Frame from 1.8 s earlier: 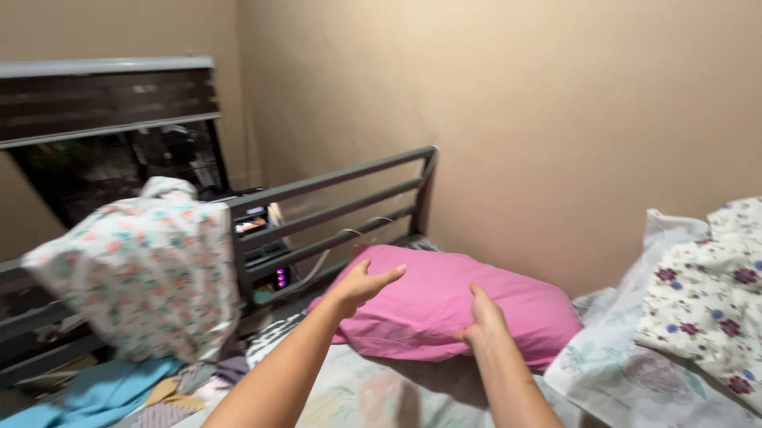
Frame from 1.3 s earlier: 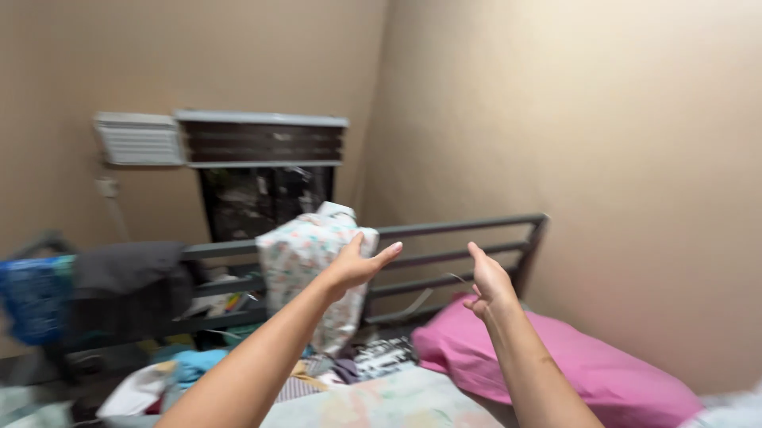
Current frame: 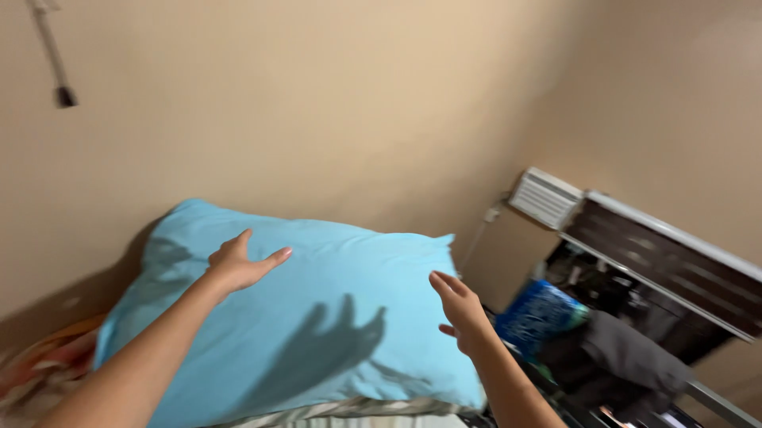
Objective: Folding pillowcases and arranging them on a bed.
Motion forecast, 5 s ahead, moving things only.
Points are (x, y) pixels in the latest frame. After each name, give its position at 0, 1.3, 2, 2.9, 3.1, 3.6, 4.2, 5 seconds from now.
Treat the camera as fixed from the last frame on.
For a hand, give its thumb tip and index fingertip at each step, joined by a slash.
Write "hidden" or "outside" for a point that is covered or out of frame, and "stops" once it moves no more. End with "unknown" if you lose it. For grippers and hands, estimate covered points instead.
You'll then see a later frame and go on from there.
light blue pillow: (304, 315) (311, 286) (332, 270) outside outside hidden hidden hidden
left hand: (289, 254)/(246, 232) (230, 275)/(161, 262) (249, 225)/(201, 203) (612, 258)/(555, 212) outside outside outside outside
right hand: (434, 276)/(432, 273) (413, 299)/(457, 338) (460, 280)/(494, 285) outside unknown

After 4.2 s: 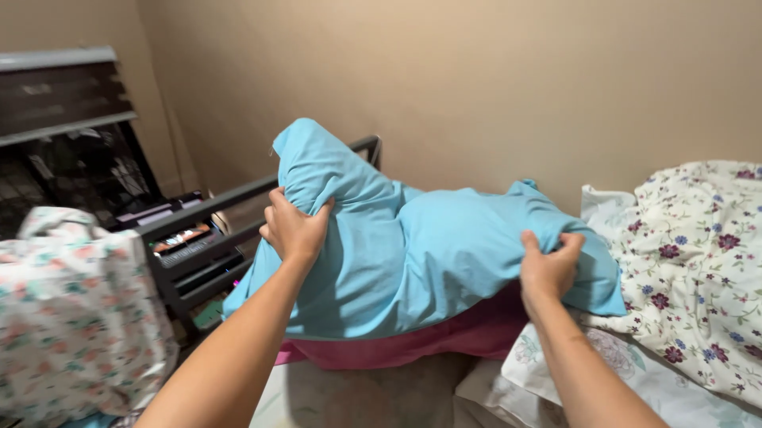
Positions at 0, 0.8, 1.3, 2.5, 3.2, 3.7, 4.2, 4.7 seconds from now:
light blue pillow: (411, 256) (416, 309) (397, 338) stops
left hand: (331, 201)/(283, 189) (365, 323)/(331, 285) (360, 275)/(317, 246) unknown
right hand: (524, 235)/(559, 238) (482, 305)/(515, 305) (450, 275)/(498, 266) unknown

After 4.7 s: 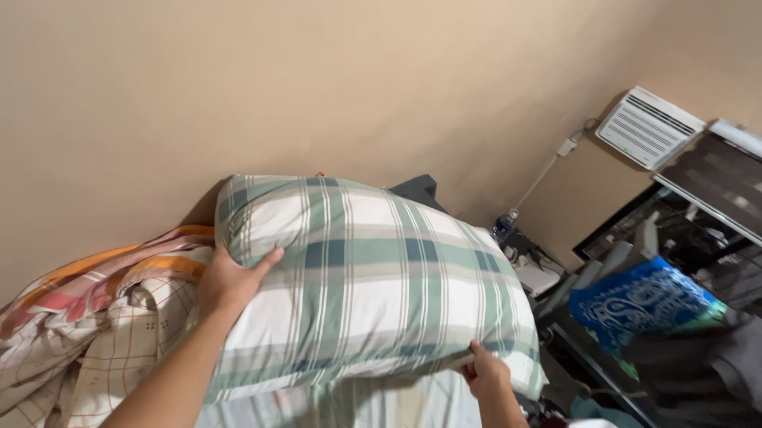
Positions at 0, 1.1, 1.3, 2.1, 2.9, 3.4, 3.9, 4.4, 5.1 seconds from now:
green and white plaid pillow: (369, 285) (500, 307) (591, 365) hidden hidden hidden hidden hidden hidden
left hand: (282, 259)/(228, 248) (365, 168)/(315, 162) (427, 157)/(351, 161) unknown
right hand: (473, 341)/(470, 353) outside outside unknown

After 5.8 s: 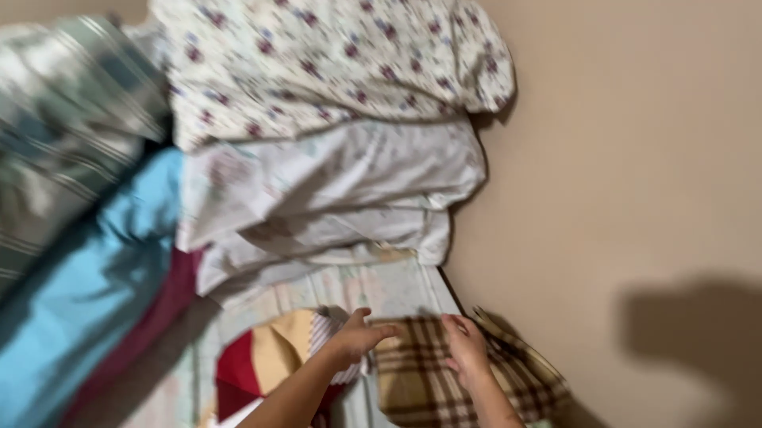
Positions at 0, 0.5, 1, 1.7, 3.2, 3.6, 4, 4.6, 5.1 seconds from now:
small brown and yellow plaid pillow: (458, 371) (457, 352) (482, 343) (551, 101) outside outside stops
red, tan and gray patchwork pillowcase: (280, 363) (280, 363) (280, 363) (280, 363) (280, 363) (280, 363) (284, 390) outside outside
left hand: (401, 331)/(367, 312) (421, 363)/(368, 354) (459, 333)/(440, 324) (405, 19)/(404, 23) (26, 196)/outside (247, 350)/(211, 317) (283, 390)/(234, 390) (281, 368)/(220, 295) outside/(26, 404)
right hand: (446, 314)/(450, 317) (498, 364)/(535, 387) (505, 361)/(503, 386) (588, 142)/(571, 130) (170, 161)/(190, 149) (297, 313)/(301, 300) outside/(318, 410) (323, 356)/(308, 354) outside/(290, 418)

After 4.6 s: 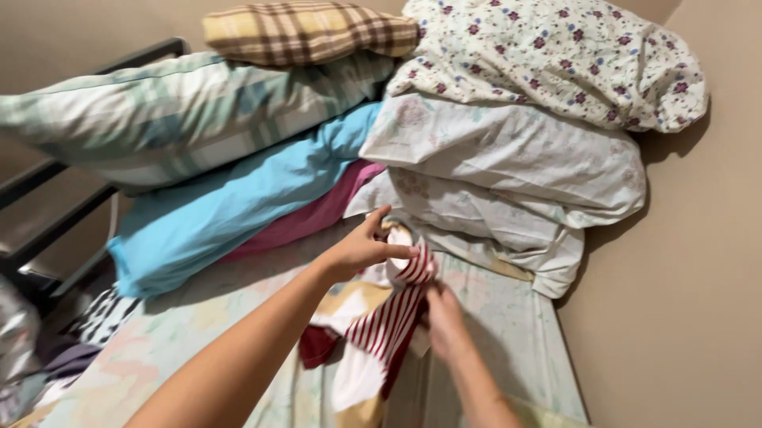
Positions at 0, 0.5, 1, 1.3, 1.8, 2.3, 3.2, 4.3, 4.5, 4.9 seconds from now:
red, tan and gray patchwork pillowcase: (371, 321) (342, 339) (273, 341) (281, 358) (269, 353) (298, 281) (347, 301) (341, 378) (339, 371) (337, 312)
left hand: (412, 252)/(389, 207) (348, 196)/(359, 164) (91, 170)/(121, 149) (97, 209)/(111, 212) outside unknown
right hand: (426, 283)/(415, 281) (379, 346)/(385, 322) (495, 257)/(498, 250) (536, 245)/(520, 240) (618, 208)/(594, 198) outside outside (435, 396)/(454, 406) (443, 407)/(454, 414) (418, 353)/(423, 355)

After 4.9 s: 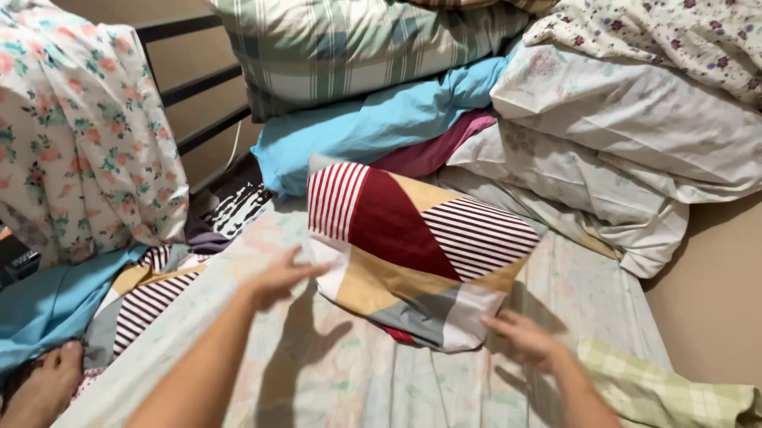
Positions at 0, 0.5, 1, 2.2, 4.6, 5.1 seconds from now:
red, tan and gray patchwork pillowcase: (411, 256) (400, 260) (431, 203) (428, 240) (383, 312) (386, 320)
left hand: (320, 255)/(295, 240) (327, 238)/(329, 239) (355, 185)/(335, 158) (266, 170)/(260, 141) (320, 263)/(282, 234) (303, 324)/(267, 314)
right hand: (485, 314)/(486, 321) (494, 305)/(506, 304) (535, 218)/(592, 194) (636, 245)/(621, 233) (488, 306)/(493, 293) (498, 371)/(503, 380)

